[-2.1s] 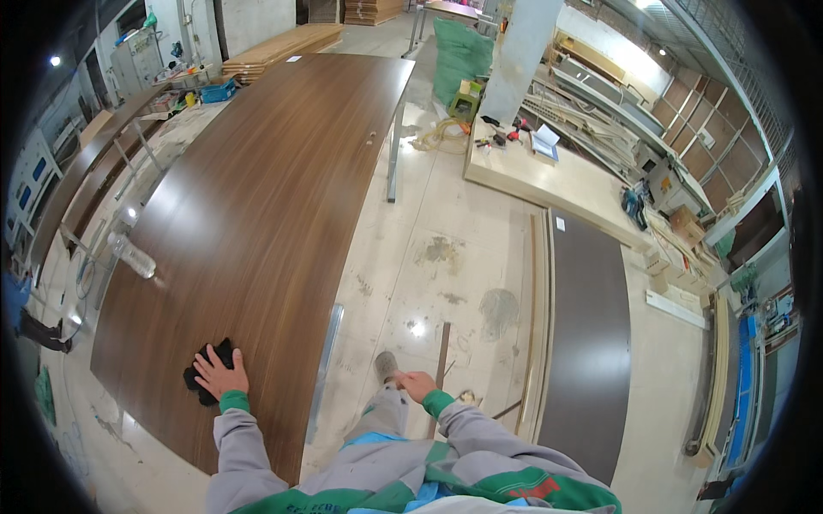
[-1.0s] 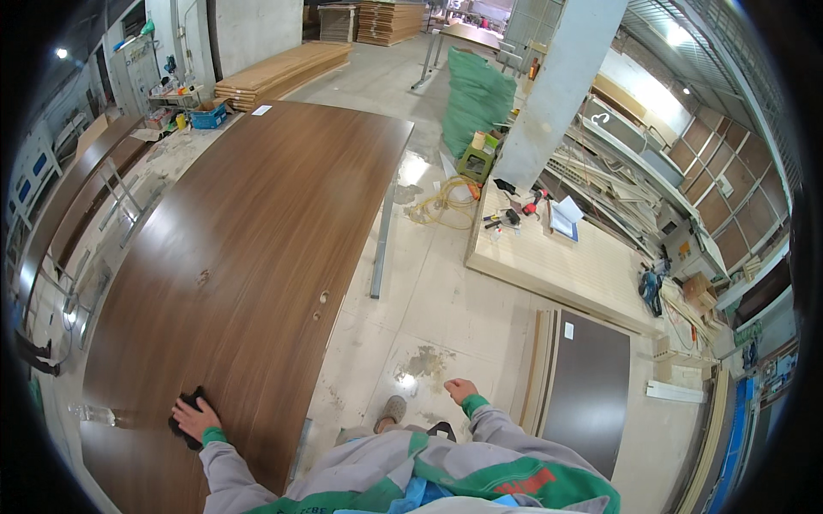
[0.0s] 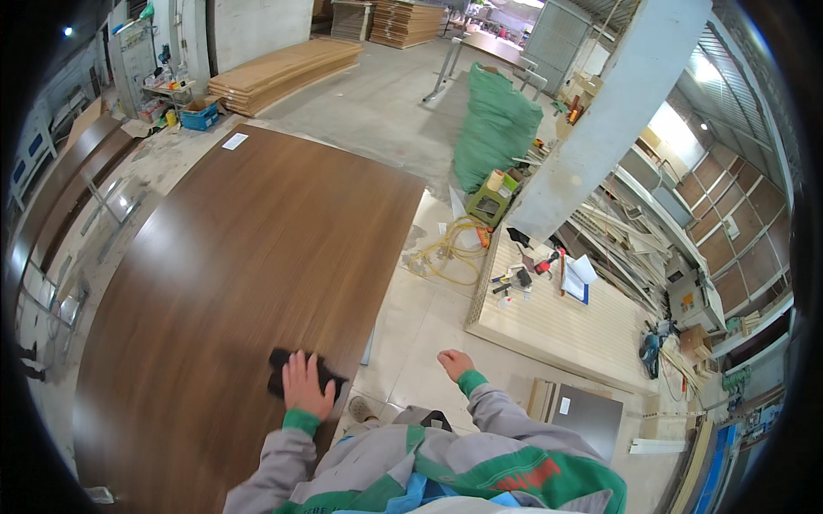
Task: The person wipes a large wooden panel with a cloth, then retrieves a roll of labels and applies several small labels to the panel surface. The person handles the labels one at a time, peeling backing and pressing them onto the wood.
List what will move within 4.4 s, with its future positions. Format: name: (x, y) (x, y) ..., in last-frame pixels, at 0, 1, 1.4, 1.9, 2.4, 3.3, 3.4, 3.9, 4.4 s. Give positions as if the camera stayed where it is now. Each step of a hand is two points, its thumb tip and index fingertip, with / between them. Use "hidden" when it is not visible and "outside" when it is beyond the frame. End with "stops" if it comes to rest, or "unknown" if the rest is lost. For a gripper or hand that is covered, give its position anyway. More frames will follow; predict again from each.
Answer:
black cloth: (301, 377) (296, 287) (341, 232) (273, 292) (316, 176) (389, 187) (361, 238) (358, 232) (329, 259)
left hand: (331, 385)/(311, 356) (277, 276)/(274, 276) (236, 311)/(210, 318) (227, 320)/(208, 323) unknown
right hand: (439, 357)/(440, 357) (283, 277)/(282, 262) (342, 243)/(340, 221) (277, 310)/(260, 288) (311, 182)/(316, 171) (386, 192)/(392, 177) (365, 251)/(362, 232) (353, 238)/(362, 222) (330, 271)/(327, 250)

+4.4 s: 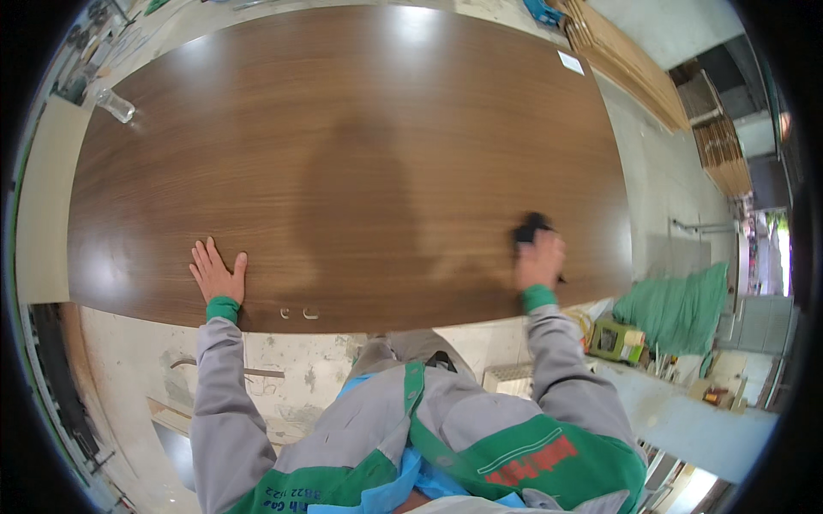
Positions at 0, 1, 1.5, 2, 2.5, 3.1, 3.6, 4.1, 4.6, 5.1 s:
black cloth: (535, 240) (168, 191) (256, 164) (436, 228) (134, 160) (167, 273) (212, 271) (321, 268) (499, 269) (603, 266)
clear plastic bottle with white cap: (113, 104) (113, 104) (113, 104) (113, 104) (113, 104) (124, 100) (145, 124) (210, 208) (431, 210) (549, 264)
left hand: (242, 256)/(207, 239) (247, 255)/(212, 240) (223, 279)/(200, 254) (117, 283)/(102, 280) (87, 228)/(81, 238) (130, 98)/(125, 92) (153, 119)/(151, 114) (221, 211)/(222, 191) (440, 220)/(443, 194) (549, 277)/(550, 251)
right hand: (524, 248)/(542, 234) (165, 205)/(160, 184) (249, 171)/(256, 145) (428, 226)/(457, 239) (130, 170)/(136, 155) (162, 286)/(169, 264) (200, 276)/(219, 260) (303, 273)/(330, 253) unknown

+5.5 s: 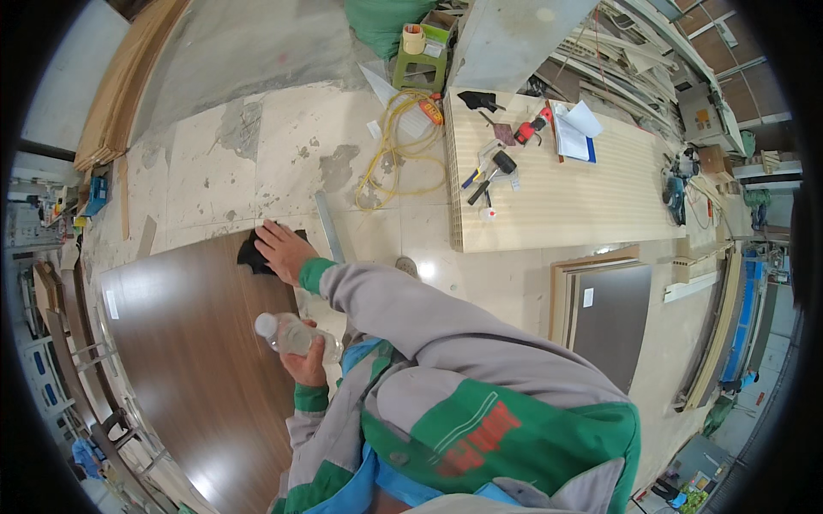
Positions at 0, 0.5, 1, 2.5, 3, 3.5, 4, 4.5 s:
black cloth: (262, 252) (407, 154) (312, 88) (183, 91) (128, 128) (90, 166) (79, 195) (52, 230)
clear plastic bottle with white cap: (294, 337) (299, 138) (291, 95) (180, 88) (126, 125) (89, 163) (78, 193) (52, 233)
left hand: (319, 338)/(298, 318) (319, 150)/(294, 135) (300, 103)/(288, 97) (146, 197)/(152, 201) (142, 210)/(153, 222) (113, 252)/(120, 258) (79, 269)/(84, 276) (80, 283)/(85, 286)
right hand: (270, 263)/(259, 240) (392, 134)/(404, 139) (302, 83)/(302, 83) (179, 90)/(182, 84) (125, 127)/(128, 121) (88, 165)/(90, 159) (77, 194)/(80, 189) (51, 230)/(52, 225)

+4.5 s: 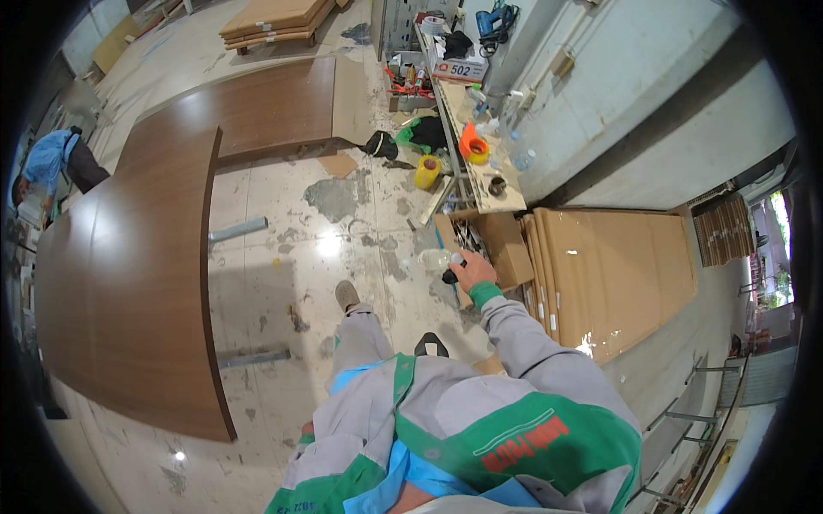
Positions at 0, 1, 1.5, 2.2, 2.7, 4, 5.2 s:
black cloth: (451, 274) (460, 82) (460, 91) (455, 99) stops
clear plastic bottle with white cap: (441, 261) (463, 70) stops
folded strip of white printed labels: hidden hidden hidden (480, 85) (482, 95) (413, 86) (415, 87)
left hand: (325, 418)/(322, 420) (310, 189)/(306, 196) (339, 96)/(331, 101) (381, 88)/(376, 94) (421, 69)/(419, 75) (407, 83)/(415, 83) (409, 82)/(417, 83)
right hand: (453, 268)/(462, 255) (461, 71)/(469, 72) (460, 81)/(472, 89) (481, 87)/(485, 89) (489, 98)/(490, 100) (476, 122)/(476, 128) (472, 109)/(470, 111)

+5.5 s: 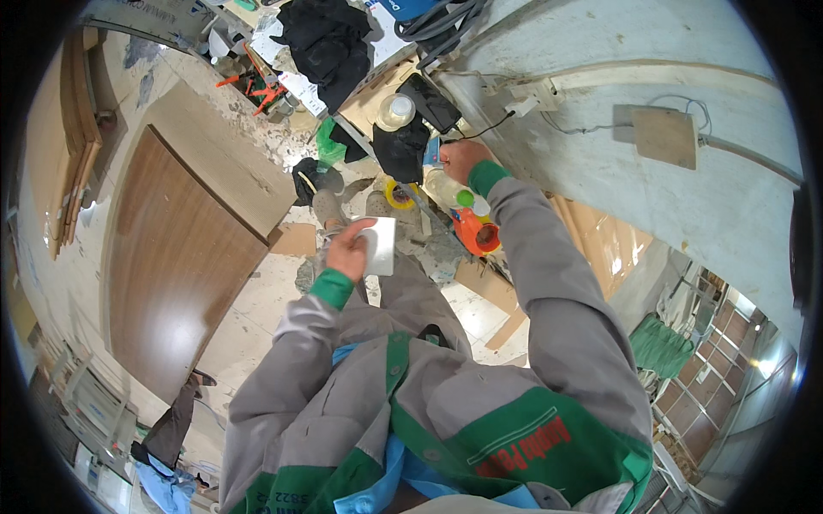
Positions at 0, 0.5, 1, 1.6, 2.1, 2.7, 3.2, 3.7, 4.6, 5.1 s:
folded strip of white printed labels: (375, 245) (435, 214) (426, 214) (420, 312) (451, 418) (521, 437) (540, 447) (544, 439) (539, 471) (537, 474)
small white label: hidden hidden (481, 155) hidden hidden (509, 472) (534, 475) (524, 482) (532, 481) (538, 479)
left hand: (362, 240)/(373, 224) (442, 225)/(431, 203) (422, 224)/(418, 216) (440, 303)/(439, 305) (473, 422)/(466, 419) (528, 438)/(535, 432) (549, 448)/(550, 445) (552, 440)/(552, 437) (544, 471)/(545, 469) (542, 474)/(543, 470)
right hand: (448, 163)/(444, 161) (449, 164)/(456, 162) (491, 157)/(493, 161) (493, 349)/(492, 345) (462, 447)/(464, 450) (505, 464)/(503, 461) (527, 472)/(528, 469) (522, 478)/(521, 477) (529, 479)/(528, 478) (533, 477)/(532, 477)

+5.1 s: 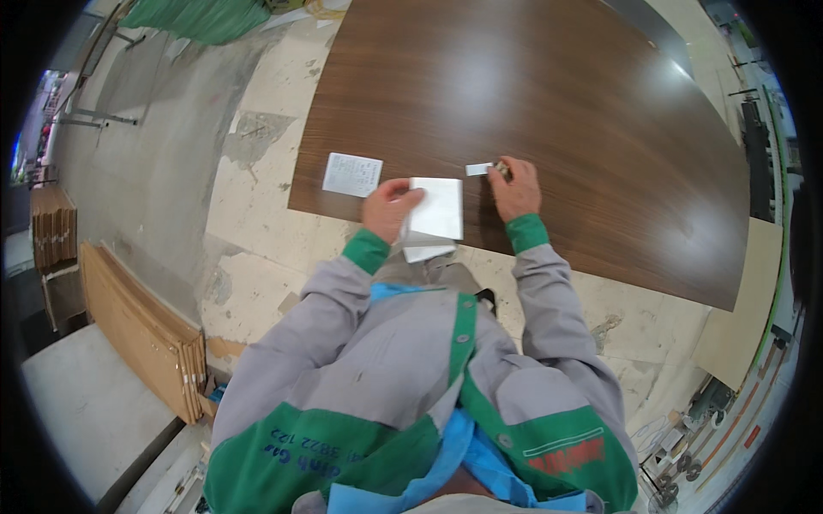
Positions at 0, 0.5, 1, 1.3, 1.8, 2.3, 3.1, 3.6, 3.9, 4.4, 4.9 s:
folded strip of white printed labels: (435, 213) (467, 219) (460, 208) (475, 199) (441, 174) (420, 181) (436, 149) (427, 160) (395, 184) (399, 169) (411, 159)
left hand: (422, 193)/(415, 185) (455, 192)/(461, 190) (449, 179)/(455, 179) (445, 195)/(450, 190) (415, 209)/(421, 200) (324, 180)/(323, 176) (383, 250)/(355, 195) (400, 179)/(395, 158) (376, 187)/(380, 174) (365, 215)/(370, 203) (391, 219)/(390, 199)
right hand: (494, 170)/(505, 160) (502, 178)/(511, 168) (482, 194)/(480, 184) (506, 175)/(500, 171) (486, 124)/(482, 124) (501, 146)/(488, 128) (496, 91)/(491, 92) (439, 92)/(420, 97) (419, 183)/(400, 135) (430, 96)/(423, 97) (418, 97)/(412, 106)

